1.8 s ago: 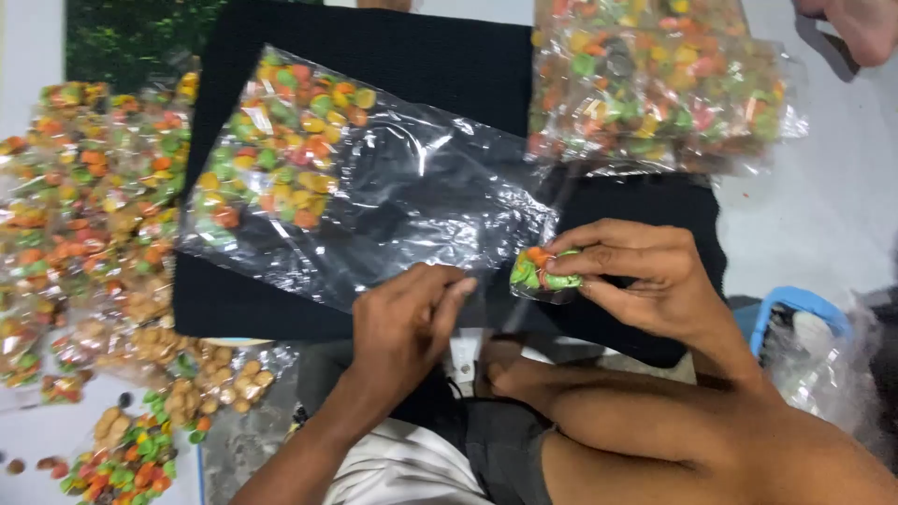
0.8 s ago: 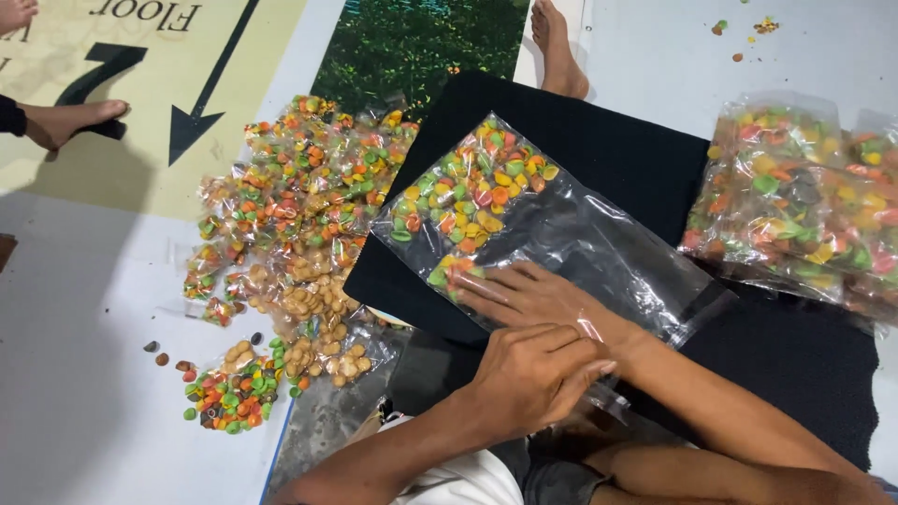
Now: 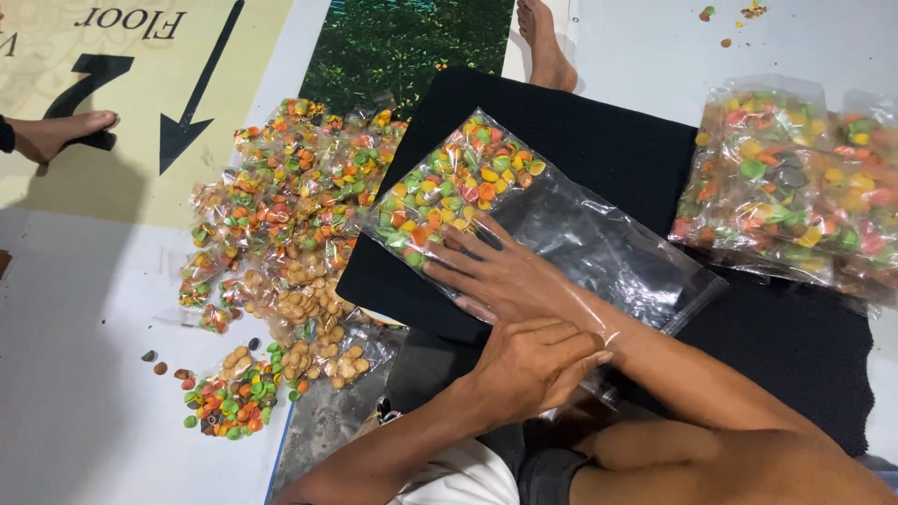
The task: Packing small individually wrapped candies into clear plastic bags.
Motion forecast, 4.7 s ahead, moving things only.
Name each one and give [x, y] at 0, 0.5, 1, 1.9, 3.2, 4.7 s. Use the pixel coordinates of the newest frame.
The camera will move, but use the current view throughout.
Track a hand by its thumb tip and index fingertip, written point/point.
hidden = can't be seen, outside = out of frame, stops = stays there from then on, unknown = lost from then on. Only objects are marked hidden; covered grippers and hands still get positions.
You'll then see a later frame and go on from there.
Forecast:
small packet of orange, yellow and green candies: hidden hidden hidden hidden [263, 208] [590, 208]
left hand: [596, 357]/[596, 352] [495, 268]/[483, 258] [474, 259]/[465, 206] [241, 253]/[253, 240] [273, 210]/[275, 211] [596, 182]/[603, 158]
right hand: [463, 294]/[428, 265] [499, 295]/[474, 262] [493, 283]/[471, 238] [533, 288]/[520, 242] [536, 291]/[521, 244] [584, 223]/[592, 199]

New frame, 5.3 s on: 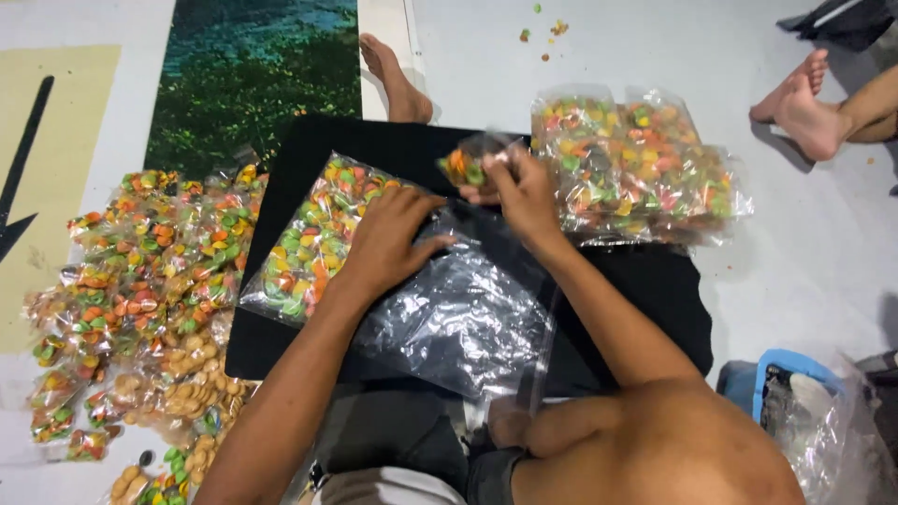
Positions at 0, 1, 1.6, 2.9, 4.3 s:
clear plastic bag filled with candy packets: [400, 281] [399, 310] [370, 353] [387, 350] [371, 318]
small packet of mostly green and orange candies: [283, 295] [282, 296] [264, 295] hidden hidden
left hand: [452, 241]/[445, 203] [385, 390]/[380, 324] [305, 387]/[267, 335] [279, 345]/[278, 327] [267, 303]/[273, 305]
right hand: [489, 157]/[487, 168] [474, 262]/[453, 252] [423, 297]/[405, 280] [436, 278]/[435, 279] [432, 254]/[431, 257]

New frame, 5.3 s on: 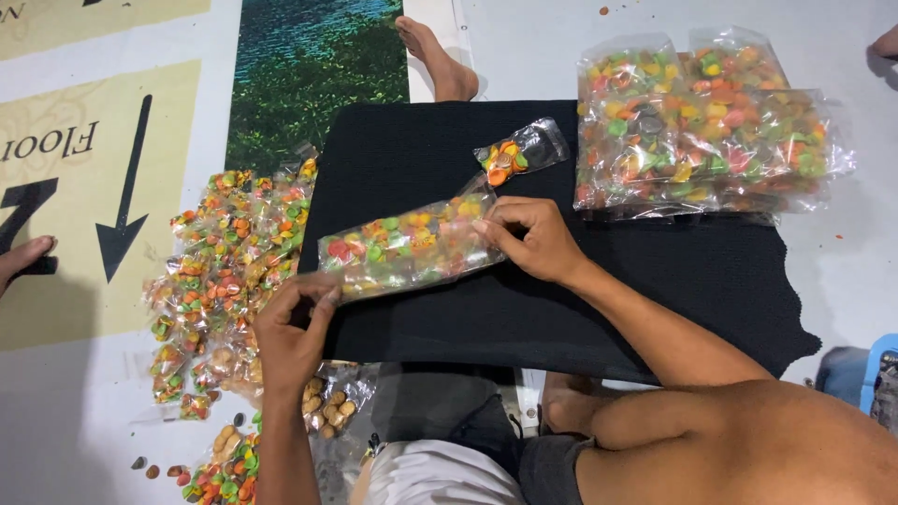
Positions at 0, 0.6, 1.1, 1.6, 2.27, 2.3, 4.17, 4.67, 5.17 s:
clear plastic bag filled with candy packets: [411, 248] [413, 248] [414, 251] [422, 272] [425, 303] [426, 299] [742, 69] stops
left hand: [340, 292]/[335, 298] [333, 277]/[333, 299] [343, 277]/[319, 262] [347, 272]/[335, 266] [322, 308]/[319, 266] [318, 309]/[316, 259] [454, 166]/[454, 155] unknown
right hand: [482, 223]/[495, 249] [480, 218]/[511, 245] [480, 228]/[492, 202] [484, 225]/[479, 213] [513, 269]/[515, 250] [518, 269]/[521, 250] outside outside outside

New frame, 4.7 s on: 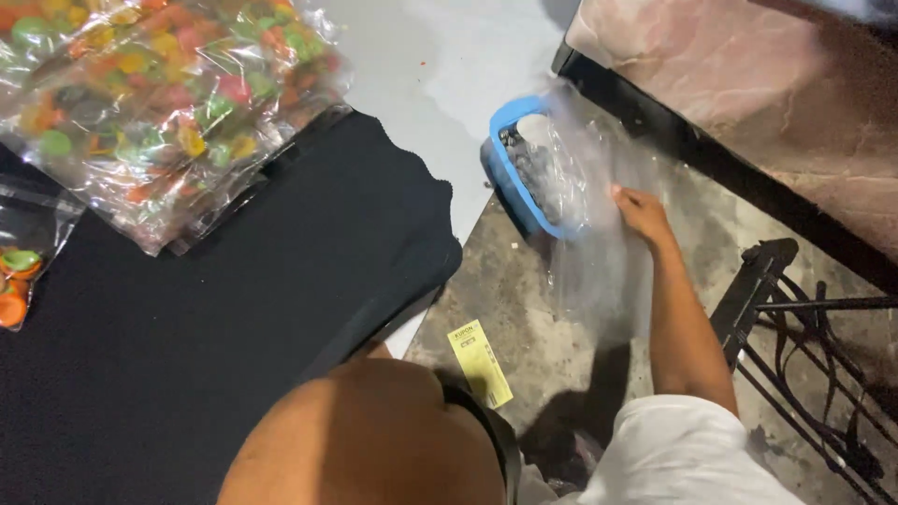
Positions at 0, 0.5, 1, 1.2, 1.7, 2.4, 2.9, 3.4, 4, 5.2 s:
empty clear plastic bag: [603, 238] [640, 215] [692, 63] outside outside outside outside outside outside outside
right hand: [614, 185]/[619, 188] [698, 139]/[701, 145] outside outside outside [6, 407]/outside outside outside outside outside

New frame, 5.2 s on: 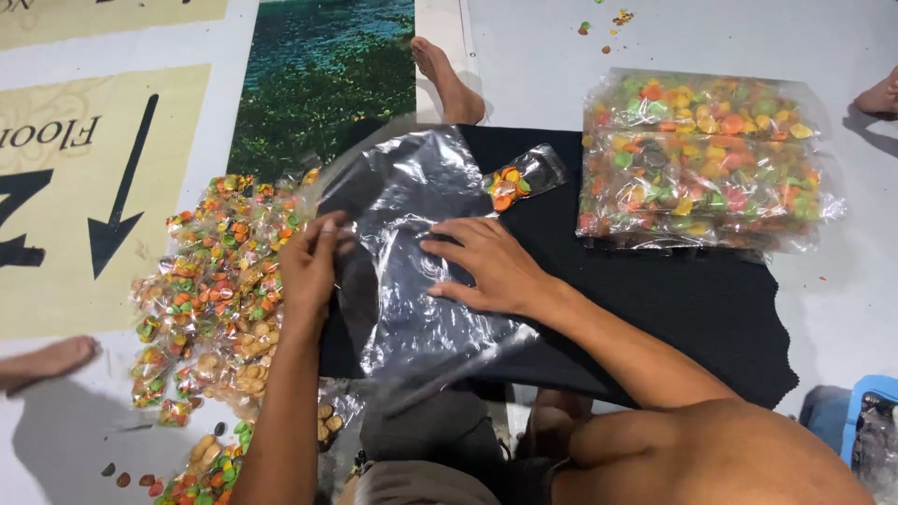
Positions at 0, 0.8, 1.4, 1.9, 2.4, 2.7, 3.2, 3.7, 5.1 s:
small packet of orange, yellow and green candies: [519, 180] [497, 192] [501, 190] [489, 213] [476, 229] [479, 228] [479, 224] [478, 230] [490, 206]
empty clear plastic bag: [414, 260] [382, 228] [400, 245] [411, 288] stops
left hand: [330, 226]/[339, 214] [442, 302]/[424, 271] [375, 229]/[321, 200] [482, 261]/[461, 180] [466, 208]/[486, 208] [475, 213]/[482, 206] [480, 218]/[481, 197] [457, 206]/[477, 204] [474, 210]/[453, 183]
right hand: [433, 285]/[422, 249] [516, 204]/[500, 170] [523, 209]/[525, 157] [498, 197]/[501, 210] [488, 218]/[490, 206] [494, 208]/[495, 207] [496, 204]/[497, 197] [510, 212]/[494, 214] [489, 216]/[499, 191]

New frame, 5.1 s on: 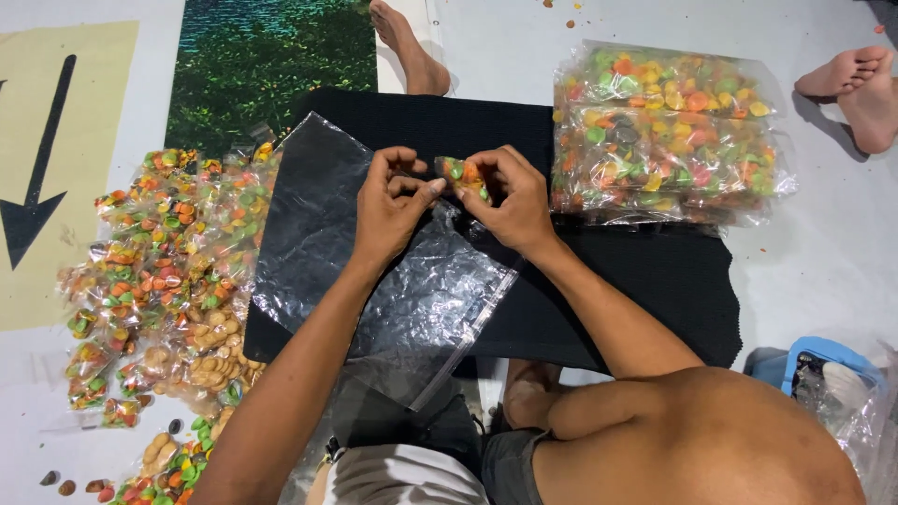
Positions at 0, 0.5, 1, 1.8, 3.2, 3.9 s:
small packet of orange, yellow and green candies: [462, 178] [447, 179] [470, 171] [473, 180] [408, 207] [435, 223]
empty clear plastic bag: [372, 267] [372, 267] [372, 267] [348, 219] [366, 218] [358, 227]
left hand: [440, 183]/[418, 155] [448, 185]/[435, 154] [452, 212]/[433, 180] [436, 246]/[413, 220] [445, 298]/[399, 232] [452, 316]/[473, 278]
right hand: [456, 190]/[467, 164] [467, 188]/[468, 159] [471, 174]/[476, 147] [474, 182]/[479, 166] [433, 246]/[415, 226] [472, 284]/[440, 246]

